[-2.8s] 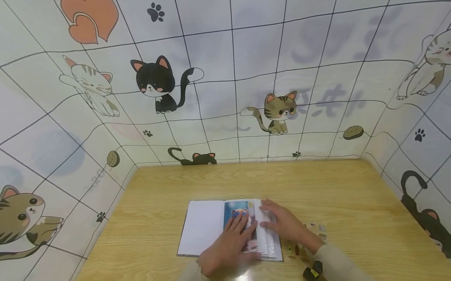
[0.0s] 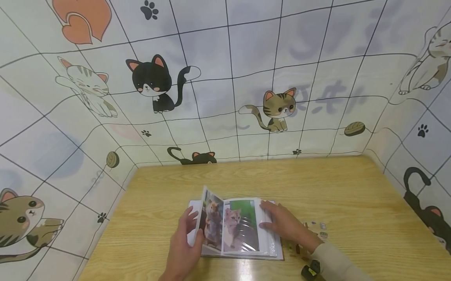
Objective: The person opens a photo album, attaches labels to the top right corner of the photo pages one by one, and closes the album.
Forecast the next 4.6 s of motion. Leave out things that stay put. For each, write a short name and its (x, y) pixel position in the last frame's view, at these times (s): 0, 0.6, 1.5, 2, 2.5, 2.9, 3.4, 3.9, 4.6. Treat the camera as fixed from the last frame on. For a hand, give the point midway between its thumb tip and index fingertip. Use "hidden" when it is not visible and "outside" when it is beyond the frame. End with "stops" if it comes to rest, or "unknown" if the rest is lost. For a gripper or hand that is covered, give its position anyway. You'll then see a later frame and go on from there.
left hand: (200, 219) (191, 219) (194, 224) (209, 228) (233, 230) (258, 238) (284, 255) (295, 264) (298, 267)

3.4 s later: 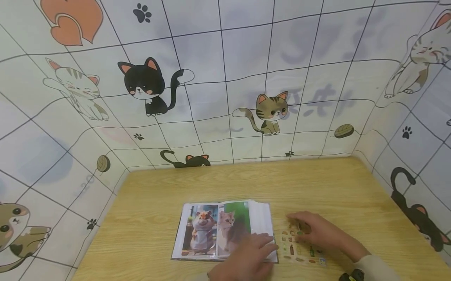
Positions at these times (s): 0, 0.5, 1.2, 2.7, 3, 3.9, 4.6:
left hand: (278, 256) (289, 265) (293, 268) (294, 257) (290, 242) (281, 222) (278, 217)
right hand: (293, 227) (293, 226) (292, 223) (295, 211) (296, 210) (295, 206) (284, 215)

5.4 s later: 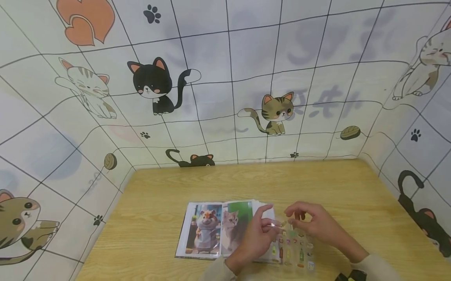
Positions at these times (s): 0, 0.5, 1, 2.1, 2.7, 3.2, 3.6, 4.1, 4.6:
clear sticker sheet: (295, 247) (295, 245) (294, 244) (293, 245) (292, 248) (293, 243) (295, 241) (300, 243) (308, 248)
left hand: (278, 217) (280, 216) (279, 216) (278, 217) (278, 218) (279, 217) (281, 217) (285, 219) (287, 223)

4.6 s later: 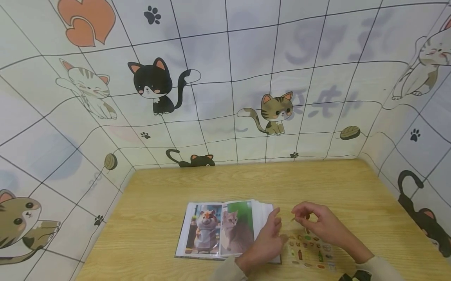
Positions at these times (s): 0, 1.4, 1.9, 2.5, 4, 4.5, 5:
small sticker label: (292, 219) (268, 209) (249, 206) (231, 204) (218, 205) stops
left hand: (287, 221) (249, 224) (239, 229) (237, 230) (236, 234) unknown
right hand: (298, 217) (272, 207) (253, 206) (235, 204) (221, 202) (220, 202) (219, 206)

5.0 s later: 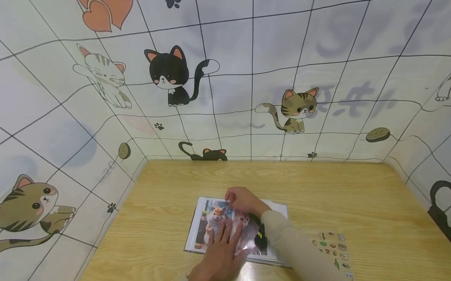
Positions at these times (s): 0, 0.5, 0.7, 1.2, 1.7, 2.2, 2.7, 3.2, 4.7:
right hand: (230, 205) (231, 205) (231, 204) (232, 199) (233, 198) (233, 199) (232, 196) (235, 191) (316, 219)

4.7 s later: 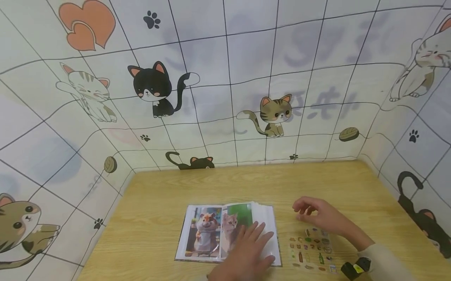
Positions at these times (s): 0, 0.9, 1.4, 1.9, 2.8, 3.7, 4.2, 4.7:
left hand: (276, 245) (304, 265) (308, 270) (308, 273) (310, 274) unknown
right hand: (297, 214) (312, 229) (312, 233) (312, 233) (312, 233) (312, 227) stops

